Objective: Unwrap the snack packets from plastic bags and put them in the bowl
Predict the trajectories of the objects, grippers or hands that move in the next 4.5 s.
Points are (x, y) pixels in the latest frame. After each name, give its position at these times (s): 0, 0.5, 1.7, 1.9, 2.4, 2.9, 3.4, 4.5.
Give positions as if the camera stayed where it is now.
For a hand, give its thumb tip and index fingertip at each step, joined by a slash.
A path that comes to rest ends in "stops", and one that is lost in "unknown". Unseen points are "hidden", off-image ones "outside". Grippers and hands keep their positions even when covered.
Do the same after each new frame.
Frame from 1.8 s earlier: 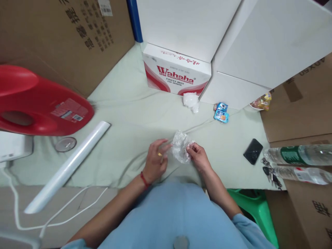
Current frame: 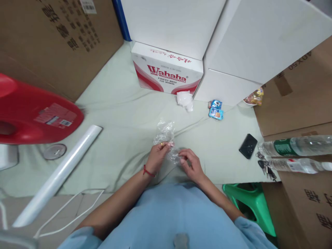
clear plastic bag: (168, 142) (168, 143) (177, 144) (182, 151) (172, 158) (173, 155) (179, 148) (184, 147)
left hand: (172, 144)/(172, 146) (167, 146)/(170, 147) (177, 148)/(173, 149) (169, 151)/(165, 150) (149, 159)/(149, 145) (158, 139)/(159, 141) (159, 137)/(159, 132) (162, 139)/(160, 132)
right hand: (179, 160)/(177, 157) (175, 149)/(176, 151) (190, 145)/(188, 146) (198, 145)/(196, 147) (196, 156)/(195, 143) (189, 140)/(188, 142) (192, 140)/(194, 144) (163, 168)/(157, 160)

